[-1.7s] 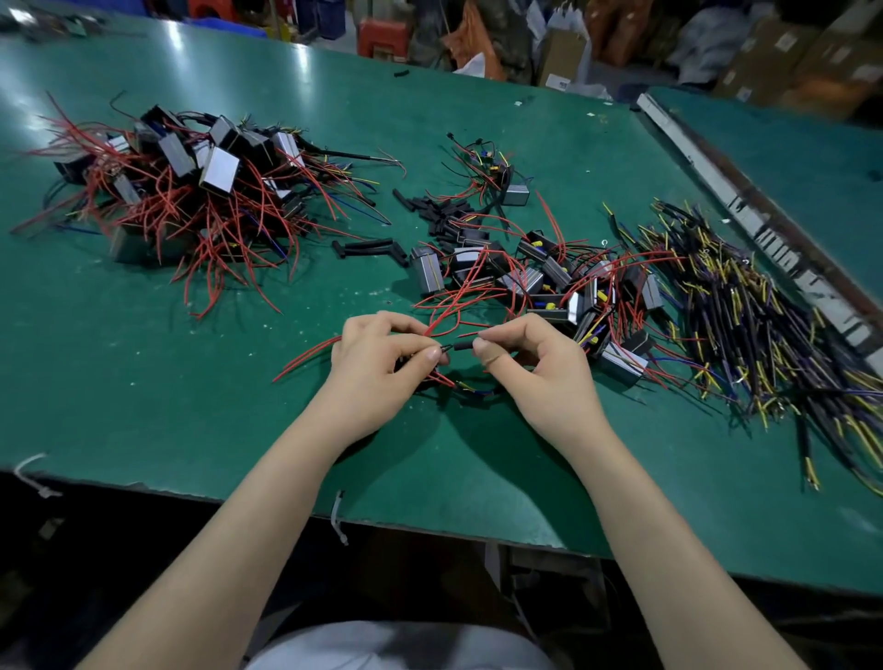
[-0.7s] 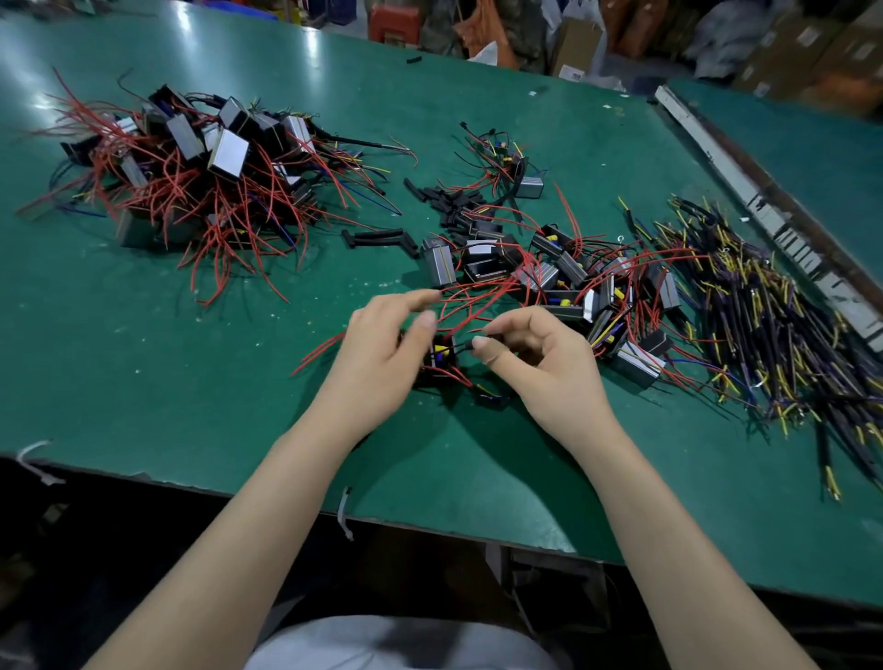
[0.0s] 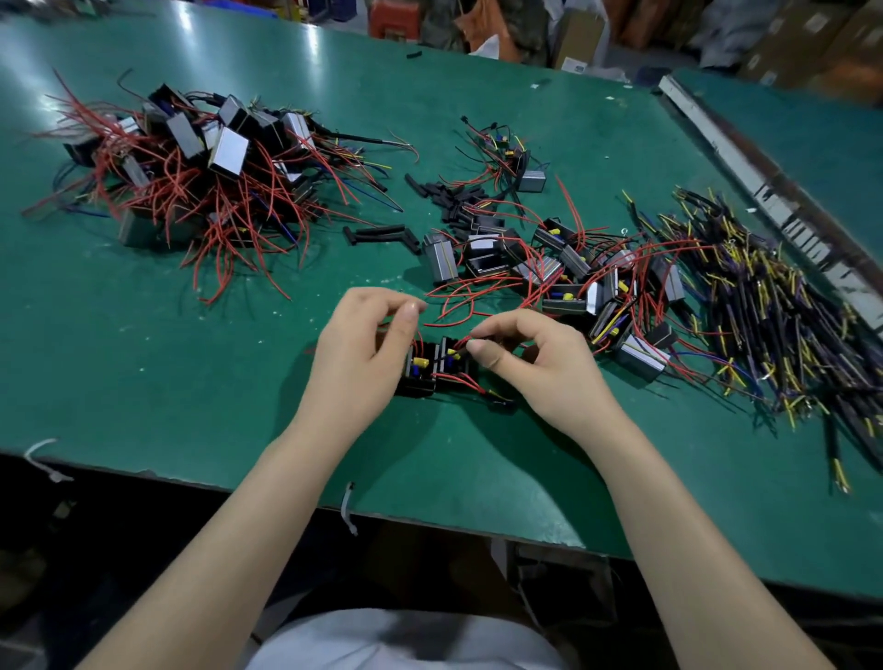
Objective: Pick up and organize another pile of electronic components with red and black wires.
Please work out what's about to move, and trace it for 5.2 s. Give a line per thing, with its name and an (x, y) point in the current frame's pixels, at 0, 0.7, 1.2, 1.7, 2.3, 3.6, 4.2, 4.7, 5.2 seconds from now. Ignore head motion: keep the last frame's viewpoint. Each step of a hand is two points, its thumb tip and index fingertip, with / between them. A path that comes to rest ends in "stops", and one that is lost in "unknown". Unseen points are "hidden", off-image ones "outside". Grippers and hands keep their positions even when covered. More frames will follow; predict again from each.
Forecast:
pair of black driver modules with red wires: (433, 366) (432, 366) (439, 362) (449, 359) (462, 358) (466, 364) (464, 368) (470, 376) (465, 370)
black cable with yellow and blue leads: (508, 402) (508, 402) (508, 402) (508, 402) (508, 402) (590, 430) (583, 404) (584, 409) (588, 424)
left hand: (410, 307)/(421, 308) (439, 385)/(430, 362) (454, 340)/(451, 331) (485, 342)/(496, 330) (500, 355)/(508, 345) (509, 354)/(507, 358) (507, 359)/(511, 361) (520, 367)/(519, 373) (509, 360)/(515, 372)
right hand: (469, 344)/(474, 337) (458, 338)/(449, 325) (467, 360)/(476, 333) (484, 353)/(488, 331) (502, 350)/(519, 356) (514, 414)/(518, 406) (515, 356)/(524, 358) (517, 358)/(522, 368) (519, 362)/(525, 372)

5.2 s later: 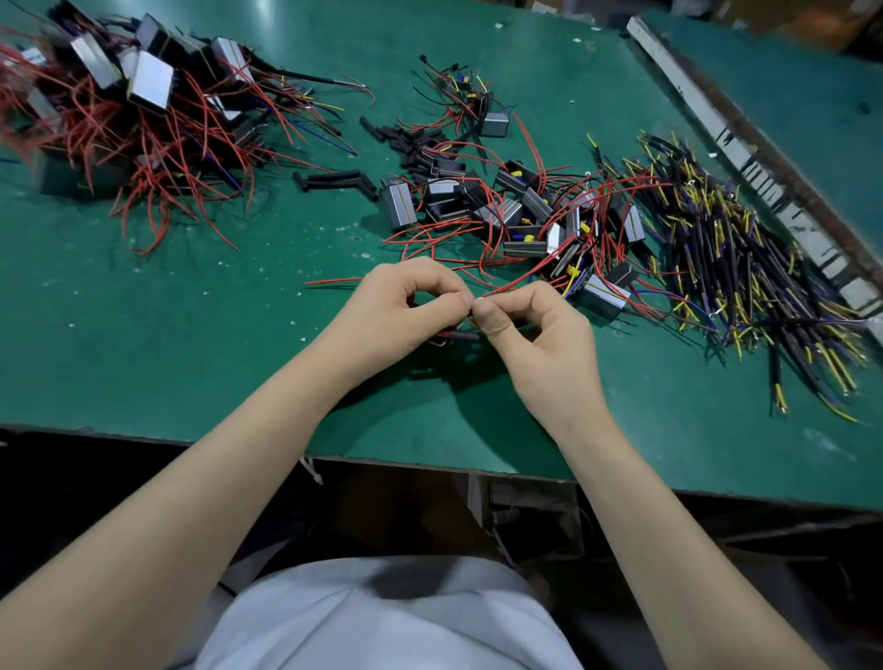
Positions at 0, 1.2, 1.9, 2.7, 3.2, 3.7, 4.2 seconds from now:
black cable with yellow and blue leads: (524, 330) (525, 330) (502, 321) hidden hidden hidden hidden
right hand: (473, 298)/(481, 309) (478, 309)/(474, 317) (493, 282)/(474, 296) (464, 299)/(478, 315) (471, 317)/(471, 315) stops

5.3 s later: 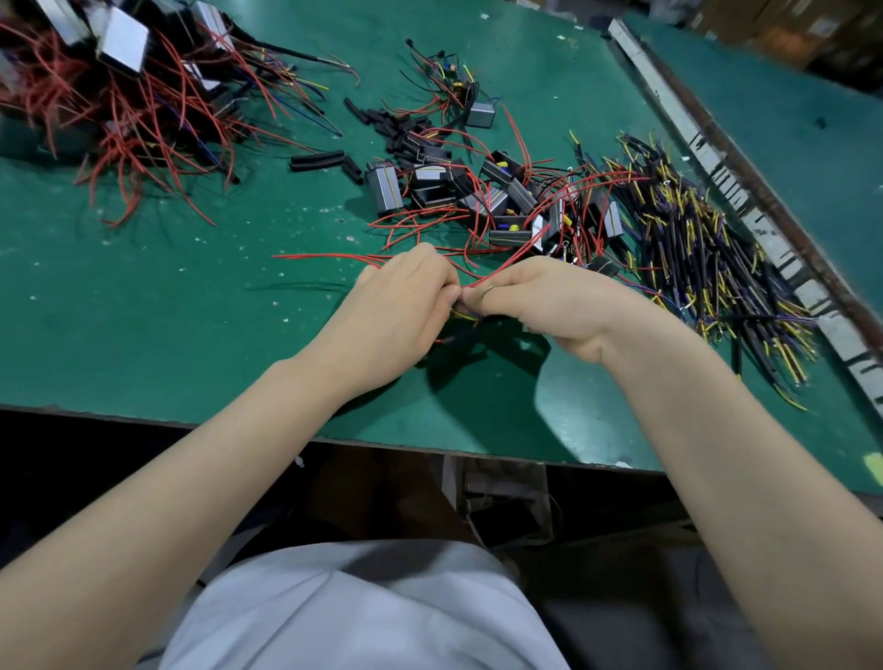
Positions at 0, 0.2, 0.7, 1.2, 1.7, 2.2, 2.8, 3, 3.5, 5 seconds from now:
left hand: (452, 282)/(449, 290) (453, 283)/(450, 294) (455, 283)/(449, 298) (455, 287)/(449, 290) (457, 289)/(449, 290) (455, 290)/(450, 292) (469, 297)/(447, 302) (467, 296)/(447, 300) (450, 292)/(441, 297) (441, 292)/(435, 298)
right hand: (454, 303)/(451, 317) (465, 307)/(466, 319) (472, 312)/(457, 316) (464, 310)/(458, 320) (468, 309)/(463, 329) (465, 311)/(464, 325) (465, 325)/(469, 331) (470, 311)/(467, 321) (456, 308)/(457, 320) (468, 286)/(463, 294)

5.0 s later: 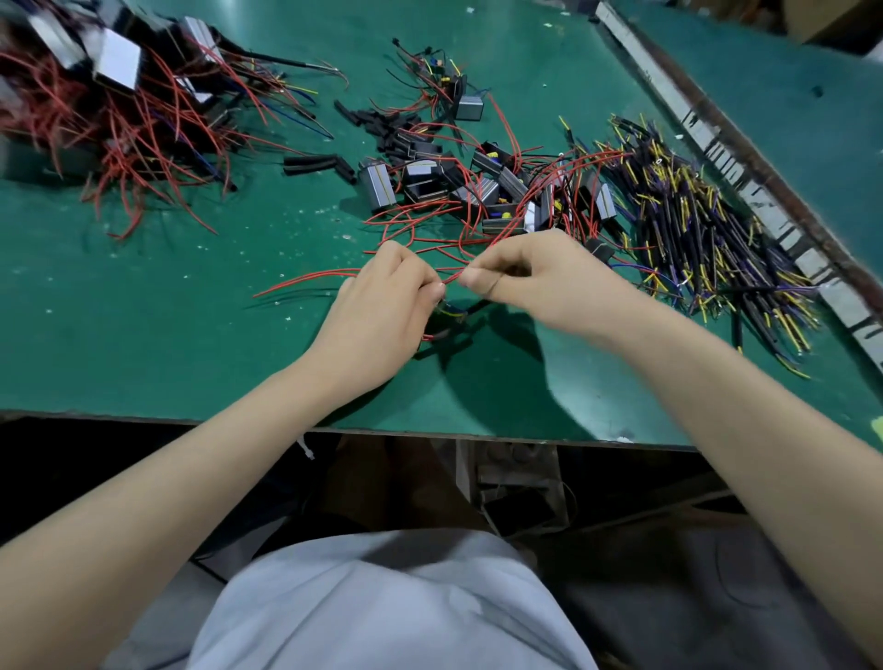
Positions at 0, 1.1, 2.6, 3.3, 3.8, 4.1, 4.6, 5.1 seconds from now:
pair of black driver modules with red wires: hidden hidden (402, 315) (403, 311) (406, 306) (411, 296) (403, 304) (407, 315)
black cable with yellow and blue leads: (483, 304) (485, 314) (488, 317) (516, 314) (517, 325) (526, 319) (521, 318) (515, 326)
short black heat-shrink sleeve: hidden hidden (439, 302) (445, 306) (441, 304) (453, 290) (448, 294) (450, 309)
left hand: (435, 282)/(430, 289) (432, 282)/(428, 294) (430, 306)/(430, 308) (439, 311)/(447, 306) (439, 308)/(445, 297) (448, 293)/(457, 283) (453, 306)/(455, 297) (446, 312)/(442, 312)
right hand: (460, 274)/(456, 283) (447, 303)/(445, 309) (473, 285)/(462, 288) (465, 305)/(462, 312) (461, 308)/(464, 317) (475, 290)/(477, 302) (471, 295)/(469, 301) (463, 311)/(456, 313)

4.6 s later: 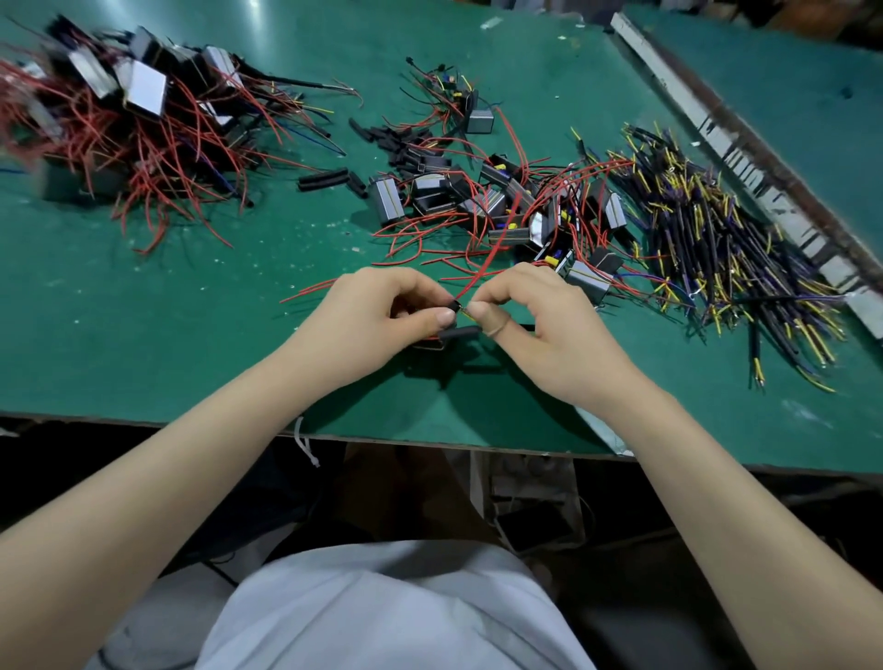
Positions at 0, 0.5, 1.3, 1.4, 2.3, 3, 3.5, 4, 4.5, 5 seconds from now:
pair of black driver modules with red wires: (406, 315) (409, 325) (414, 325) (415, 325) (407, 325) (425, 328) (429, 333) (442, 332) (436, 324) (415, 323)
black cable with yellow and blue leads: (521, 329) (516, 336) (511, 334) (510, 331) (509, 341) (538, 333) (527, 350) (530, 350) (533, 349) (536, 342)
short black heat-shrink sleeve: (450, 305) (452, 320) (459, 321) (461, 320) (459, 320) hidden hidden hidden (476, 323) (466, 321)
left hand: (454, 317)/(456, 308) (448, 323)/(445, 323) (464, 333)/(455, 318) (462, 329)/(456, 314) (448, 328)/(448, 318) (465, 314)/(457, 305) (473, 326)/(469, 318) (494, 331)/(491, 323) (461, 318)/(455, 317) (455, 346)/(444, 319)
right hand: (472, 306)/(469, 312) (464, 322)/(458, 324) (472, 314)/(468, 315) (472, 311)/(467, 314) (474, 321)/(488, 300) (493, 310)/(491, 297) (480, 339)/(481, 342) (494, 337)/(490, 335) (494, 330)/(491, 335) (488, 316)/(483, 316)

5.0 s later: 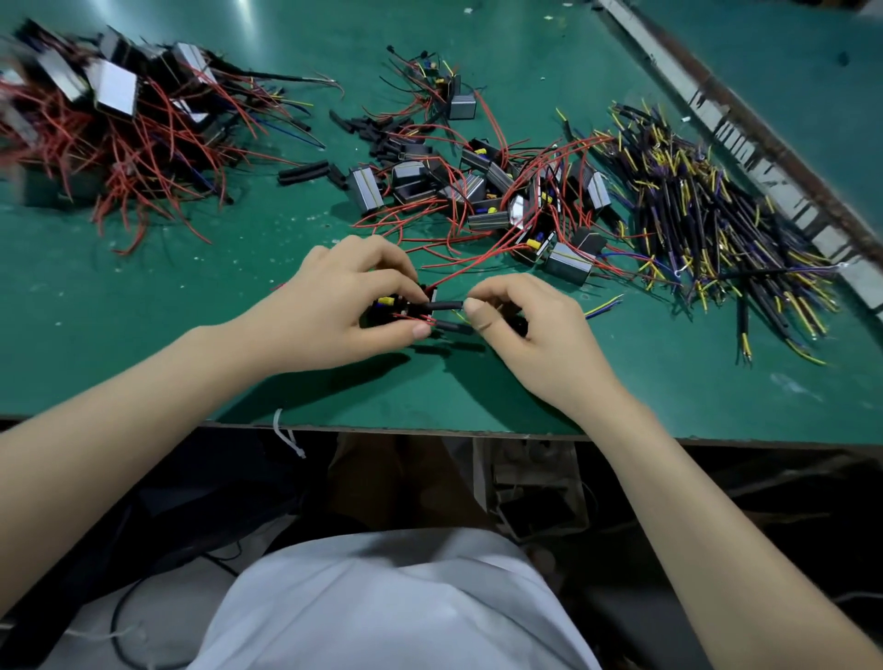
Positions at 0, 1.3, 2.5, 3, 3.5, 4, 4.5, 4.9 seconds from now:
pair of black driver modules with red wires: (393, 309) (393, 302) (428, 305) (427, 304) (434, 311) (419, 308) (426, 314) (410, 316)
black cable with yellow and blue leads: (516, 323) (536, 316) (523, 337) (530, 334) (526, 338) (523, 334) (522, 339) (528, 328)
short black heat-shrink sleeve: (446, 305) (445, 305) (469, 317) (469, 316) (469, 326) (466, 321) (469, 326) (464, 318)
left hand: (433, 330)/(424, 305) (431, 293)/(439, 286) (469, 308)/(472, 307) (468, 317)/(467, 310) (475, 332)/(464, 322) (461, 321)/(456, 327) (474, 338)/(475, 325) (453, 252)/(460, 247)
right hand: (466, 300)/(463, 300) (497, 305)/(490, 300) (477, 327)/(473, 332) (480, 323)/(476, 331) (478, 330)/(472, 335) (478, 325)/(475, 334) (481, 330)/(478, 338) (552, 270)/(536, 276)

